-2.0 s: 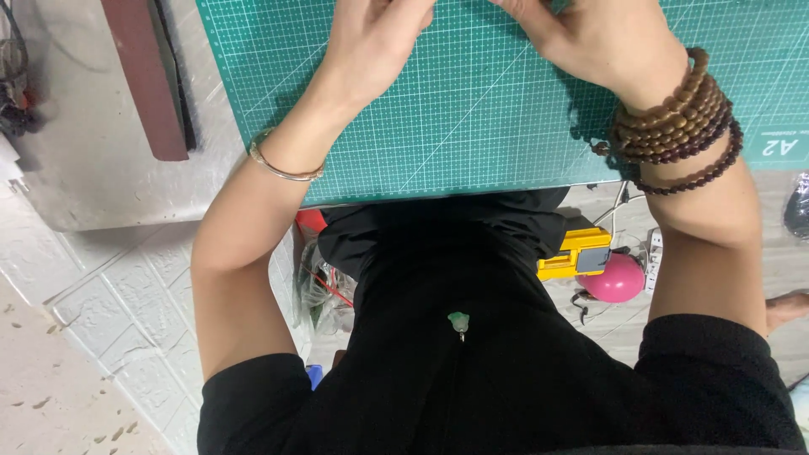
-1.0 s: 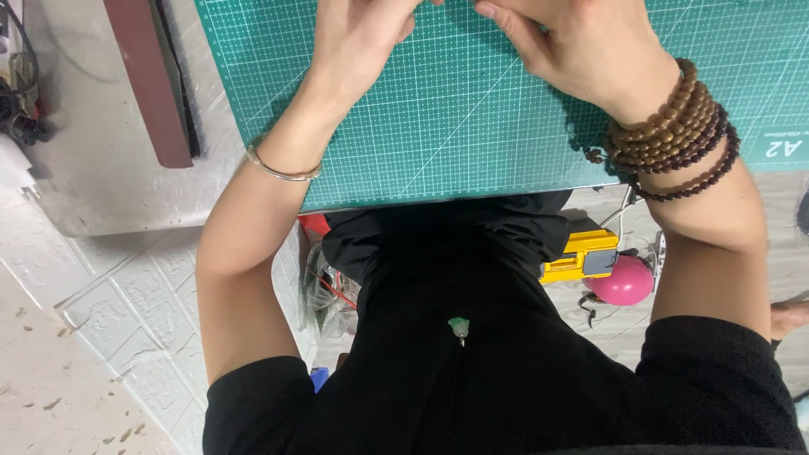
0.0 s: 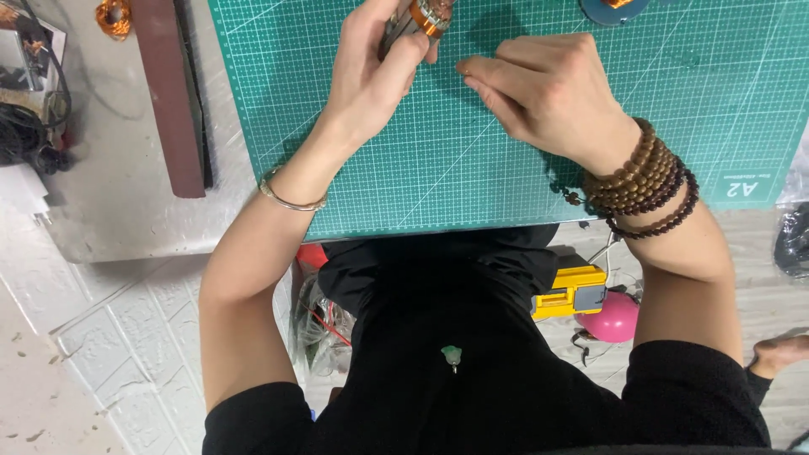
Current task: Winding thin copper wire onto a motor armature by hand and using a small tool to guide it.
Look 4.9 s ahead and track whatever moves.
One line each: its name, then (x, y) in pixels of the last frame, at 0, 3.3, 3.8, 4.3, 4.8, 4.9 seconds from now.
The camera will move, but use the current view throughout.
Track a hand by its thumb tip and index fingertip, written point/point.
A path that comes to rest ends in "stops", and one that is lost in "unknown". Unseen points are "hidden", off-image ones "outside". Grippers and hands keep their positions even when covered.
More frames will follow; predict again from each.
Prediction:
motor armature with copper windings: (416, 23) (459, 88) (411, 16) (398, 26) (376, 28) (374, 30)
left hand: (422, 38)/(436, 34) (491, 116)/(471, 55) outside/(448, 0) (426, 29)/(424, 33) outside/(387, 46) (416, 1)/(384, 46)
right hand: (469, 78)/(469, 70) (500, 52)/(482, 47) (481, 57)/(466, 43) (479, 64)/(467, 52) stops

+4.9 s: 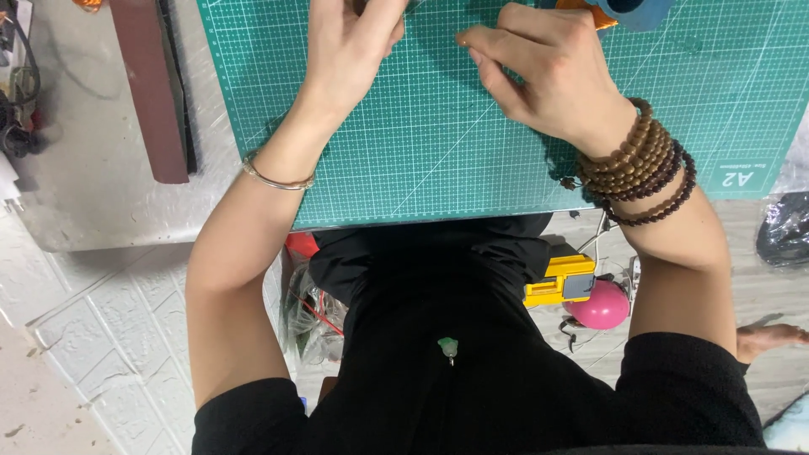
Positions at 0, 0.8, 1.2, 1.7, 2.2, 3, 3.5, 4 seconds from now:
motor armature with copper windings: (367, 5) (365, 2) outside outside (373, 12) (404, 16) (431, 54) (460, 95)
left hand: outside/(377, 23) outside/(381, 26) outside/(392, 27) outside outside/(386, 16) (420, 23)/(406, 23) unknown
right hand: (474, 45)/(462, 38) (472, 56)/(459, 55) (468, 67)/(455, 63) (464, 71)/(455, 62) (460, 78)/(454, 70) (463, 54)/(468, 52) unknown

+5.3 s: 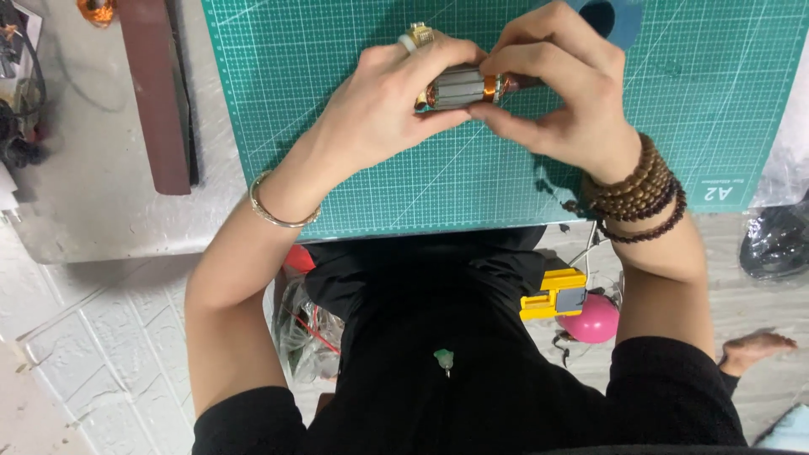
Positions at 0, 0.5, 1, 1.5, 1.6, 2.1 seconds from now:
motor armature with copper windings: (461, 87) (425, 53) (422, 48) (421, 54) (394, 47) (387, 52)
left hand: (473, 118)/(474, 65) (458, 76)/(449, 22) (413, 26)/outside (441, 30)/(449, 41) (435, 37)/(436, 61) (438, 28)/(420, 76)
right hand: (470, 108)/(487, 72) (527, 70)/(490, 22) (477, 54)/(468, 42) (477, 50)/(473, 51) (478, 51)/(472, 48) (472, 59)/(471, 57)

